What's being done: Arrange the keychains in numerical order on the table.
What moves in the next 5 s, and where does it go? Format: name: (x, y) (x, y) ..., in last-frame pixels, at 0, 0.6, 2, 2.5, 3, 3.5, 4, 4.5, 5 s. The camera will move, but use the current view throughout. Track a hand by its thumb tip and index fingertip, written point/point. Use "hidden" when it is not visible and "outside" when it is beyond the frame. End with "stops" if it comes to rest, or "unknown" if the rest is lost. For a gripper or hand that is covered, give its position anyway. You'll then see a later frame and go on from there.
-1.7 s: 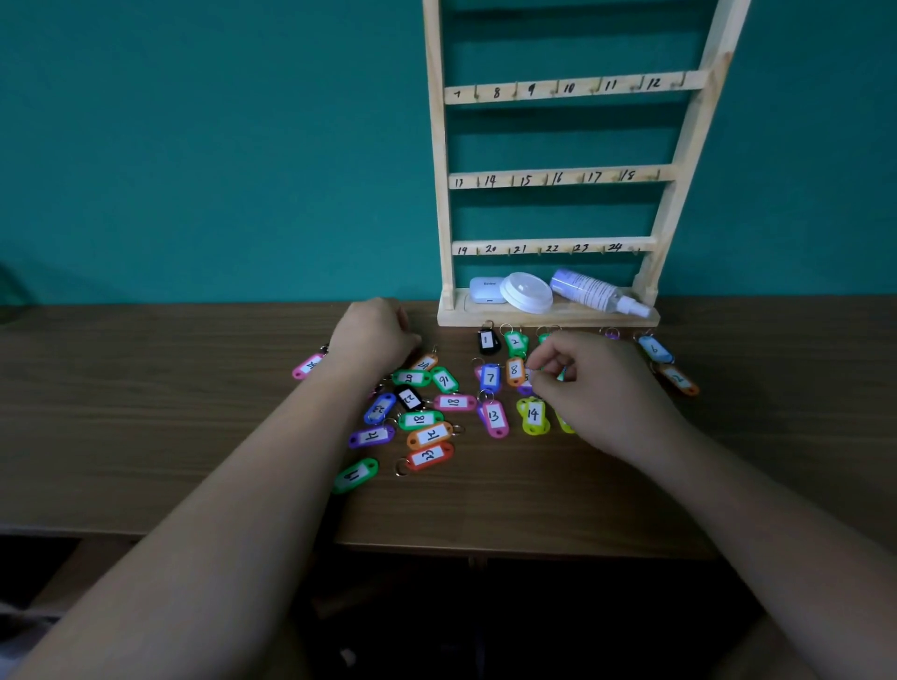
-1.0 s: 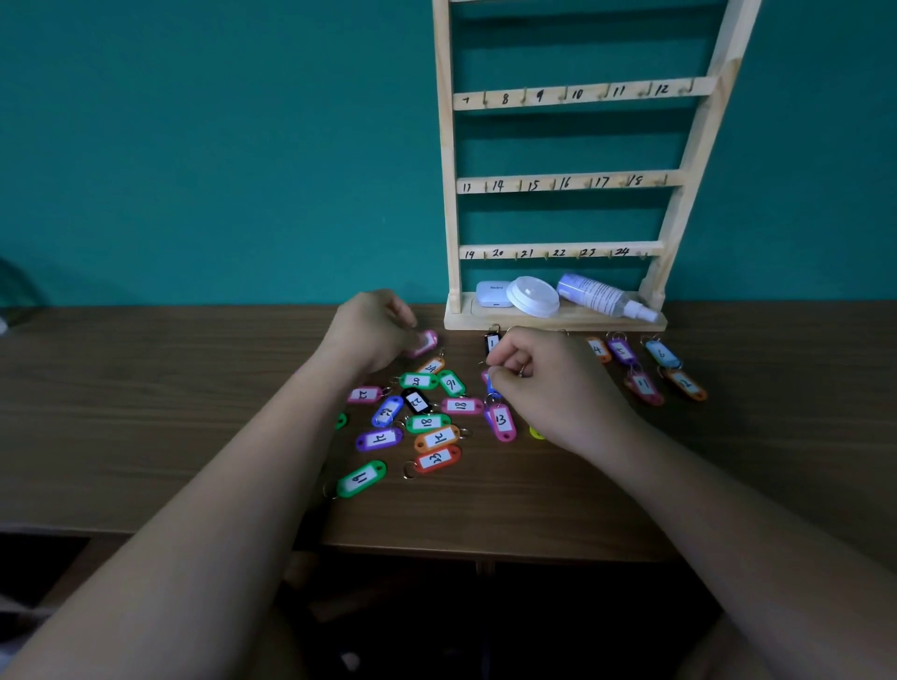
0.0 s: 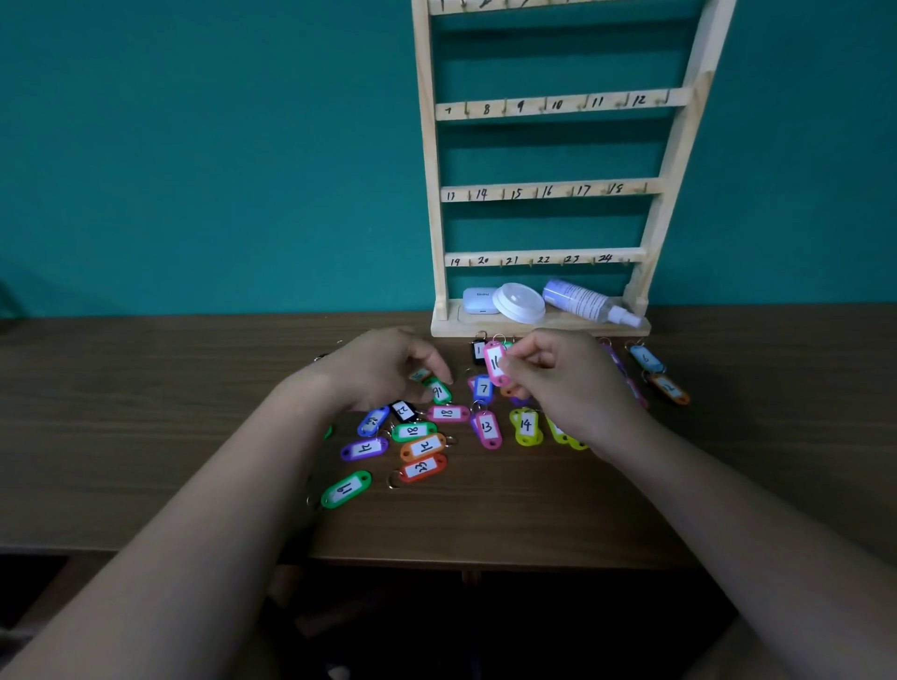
green keychain numbered 16: (439, 391) (443, 375) (566, 355) (613, 410) (616, 432) (608, 431) stops
left hand: (431, 397)/(449, 378) (441, 378)/(432, 369) (565, 367)/(540, 355) (606, 403)/(586, 392) (606, 421)/(593, 401) (585, 380)/(570, 375) (456, 334)/(445, 336) (394, 356)/(389, 358) (380, 413)/(376, 403)
right hand: (506, 359)/(503, 366) (512, 366)/(508, 367) (582, 359)/(582, 351) (615, 400)/(614, 396) (616, 421)/(619, 416) (616, 393)/(611, 390) (534, 381)/(529, 379) (492, 390)/(484, 390) (458, 422)/(448, 422)

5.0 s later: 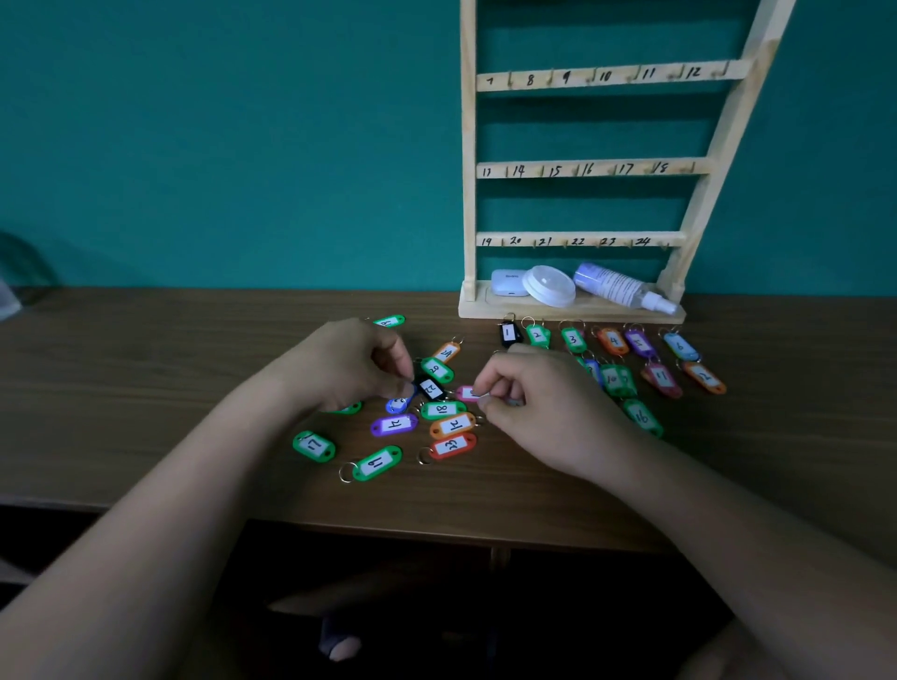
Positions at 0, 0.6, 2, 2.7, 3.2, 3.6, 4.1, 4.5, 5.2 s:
black keychain numbered 20: hidden hidden (368, 340) (368, 340) (384, 353) stops
green keychain numbered 17: (348, 408) (348, 408) (348, 408) (348, 408) (348, 408) (341, 405) (374, 396) (430, 418) (443, 401)
left hand: (409, 390)/(406, 379) (375, 355)/(380, 357) (347, 336)/(379, 321) (326, 354)/(343, 351) (337, 351)/(365, 330) (333, 403)/(340, 376) (367, 402)/(369, 387) (426, 415)/(420, 396) (309, 434)/(316, 412)
right hand: (489, 402)/(479, 401) (464, 419)/(466, 420) (479, 400)/(472, 398) (476, 404)/(467, 401) (474, 404)/(465, 403) (475, 405)/(464, 402) (461, 405)/(454, 402) (440, 404)/(433, 394) (456, 395)/(448, 393)

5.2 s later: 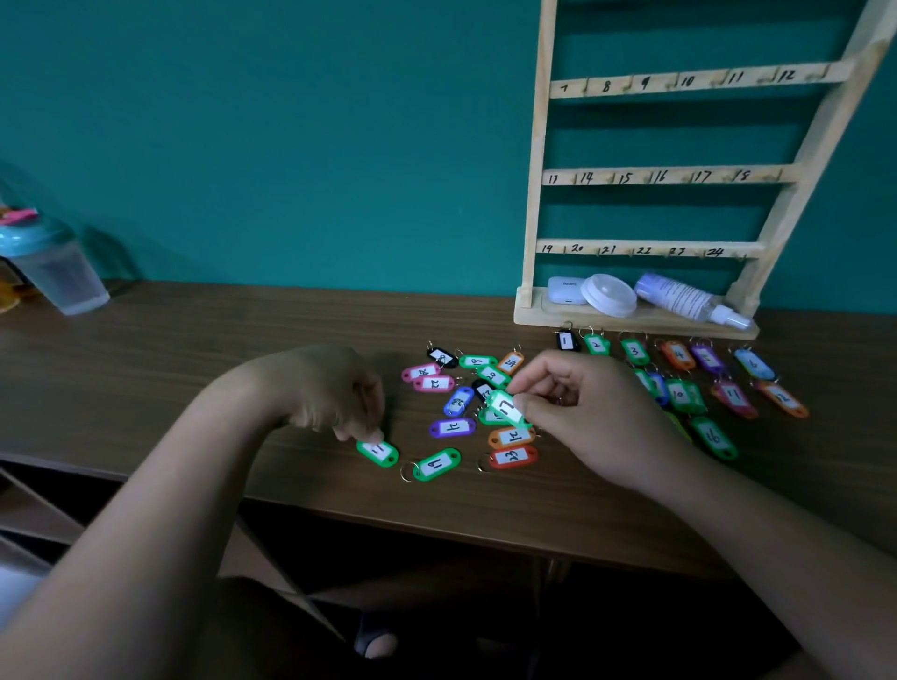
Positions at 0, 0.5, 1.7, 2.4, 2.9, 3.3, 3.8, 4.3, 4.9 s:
green keychain numbered 17: (506, 408) (512, 398) (648, 382) hidden hidden hidden hidden hidden hidden
green keychain numbered 17: (377, 450) (437, 419) (649, 378) (763, 436) stops
green keychain numbered 18: (493, 418) (493, 418) (493, 418) (493, 418) (493, 418) (493, 418) (493, 418) (503, 417) (509, 408)
left hand: (370, 432)/(376, 410) (431, 398)/(435, 368) (658, 347)/(625, 322) (647, 342)/(639, 329) (550, 298)/(558, 299) (516, 324)/(517, 319) (484, 357)/(487, 345) (501, 419)/(508, 399) (502, 409)/(502, 394)
right hand: (520, 402)/(512, 400) (524, 399)/(523, 390) (661, 385)/(662, 369) (768, 434)/(770, 423) (752, 422)/(754, 414) (664, 390)/(662, 392) (566, 401)/(562, 401) (532, 394)/(530, 382) (523, 386)/(529, 386)

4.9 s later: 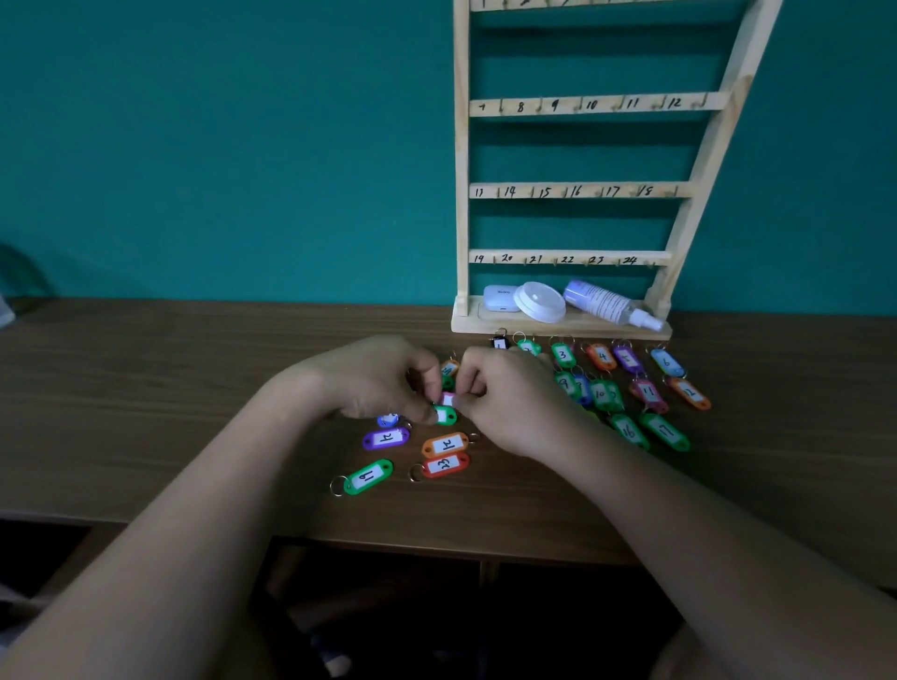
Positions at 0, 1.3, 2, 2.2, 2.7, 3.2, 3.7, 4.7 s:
green keychain numbered 18: (440, 415) (548, 377) (614, 393) (650, 376) (716, 428) stops
pink keychain numbered 18: (450, 400) (542, 362) hidden hidden hidden hidden hidden hidden
left hand: (434, 416)/(434, 401) (546, 377)/(527, 357) (618, 372)/(601, 365) (626, 362)/(604, 353) (577, 351)/(557, 345) (533, 325)/(517, 330) (431, 328)/(427, 335) (405, 367)/(397, 363)
right hand: (454, 392)/(459, 393) (557, 373)/(554, 364) (615, 389)/(612, 381) (657, 379)/(657, 372) (717, 420)/(724, 424) (704, 403)/(704, 407) (549, 376)/(546, 381) (462, 372)/(456, 373)

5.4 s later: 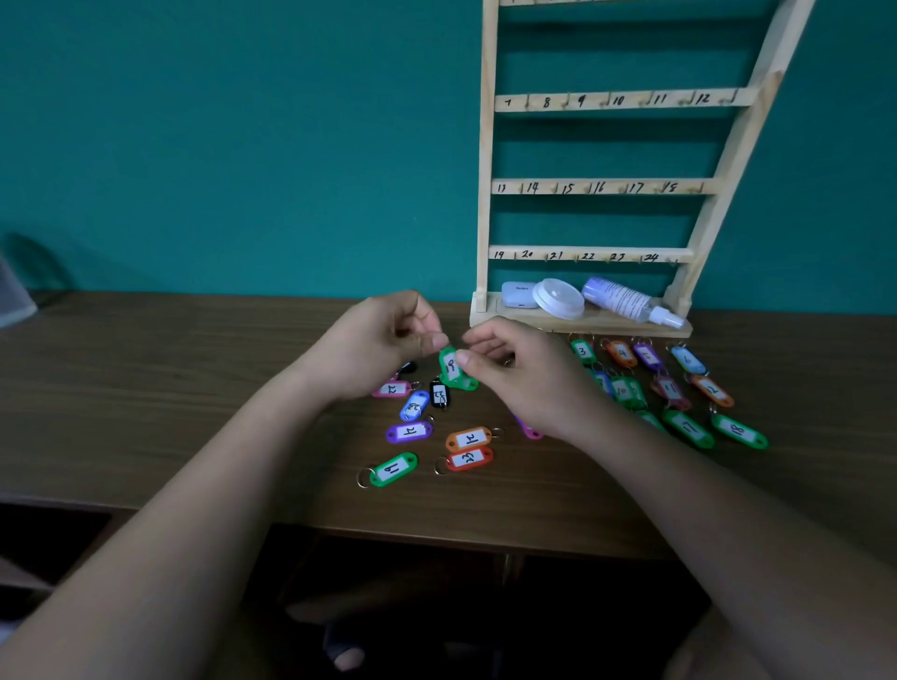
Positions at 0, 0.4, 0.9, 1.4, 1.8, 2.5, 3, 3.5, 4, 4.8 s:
green keychain numbered 19: (450, 365) (463, 376) (483, 366) (500, 363) (515, 364) (516, 384) (507, 410) (492, 411) (496, 430) (568, 453)
green keychain numbered 19: (392, 468) (392, 468) (392, 468) (392, 468) (392, 468) (392, 468) (392, 468) (395, 477) (463, 425) (558, 453)
left hand: (443, 340)/(436, 340) (431, 332)/(422, 330) (386, 347)/(388, 342) (387, 337)/(395, 335) (442, 368)/(439, 357) (462, 410)/(468, 397) (421, 428)/(415, 408) (384, 471)/(391, 458) (461, 425)/(475, 429) (559, 456)/(545, 433)
right hand: (460, 356)/(464, 342) (467, 356)/(465, 356) (491, 347)/(488, 348) (507, 341)/(505, 345) (523, 340)/(519, 341) (520, 362)/(518, 363) (511, 388)/(507, 386) (493, 395)/(488, 386) (496, 413)/(497, 401) (560, 431)/(561, 430)

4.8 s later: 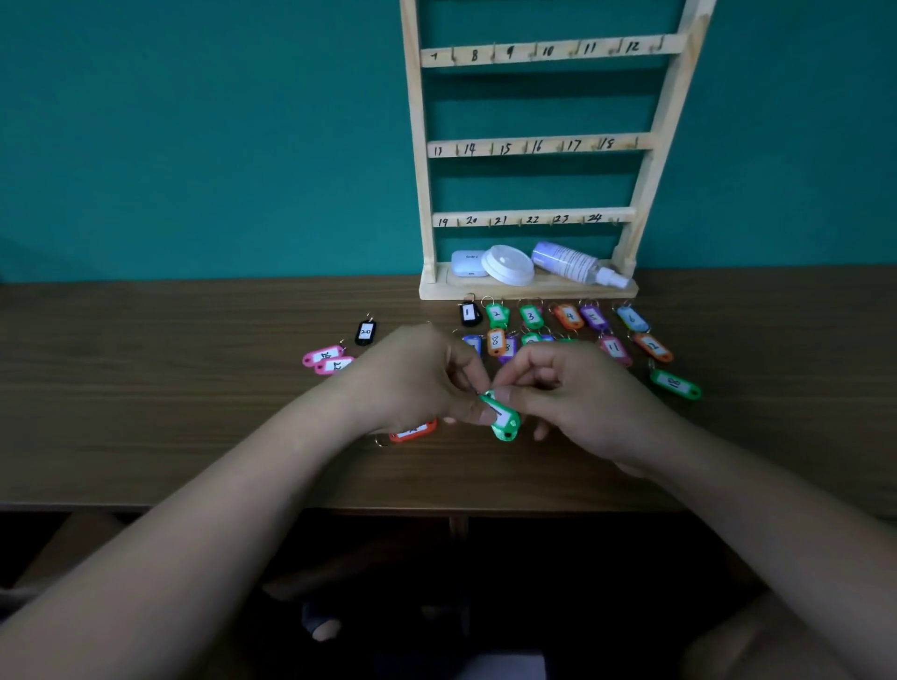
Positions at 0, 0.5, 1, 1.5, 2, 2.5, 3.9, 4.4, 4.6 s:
green keychain numbered 19: (507, 416) (505, 427) (500, 432) (491, 430) stops
green keychain numbered 19: (499, 416) (500, 428) (495, 433) (485, 431) stops
left hand: (497, 419)/(484, 398) (498, 434)/(476, 407) (490, 419)/(480, 402) (474, 372)/(462, 368) (380, 320)/(379, 325) (404, 353)/(393, 339) (376, 327)/(358, 322) (362, 336)/(361, 329) (360, 335)/(355, 332)
right hand: (499, 395)/(500, 394) (504, 436)/(503, 418) (501, 419)/(502, 421) (500, 398)/(500, 401) (455, 368)/(449, 368) (435, 370)/(429, 368) (446, 342)/(441, 341) stops

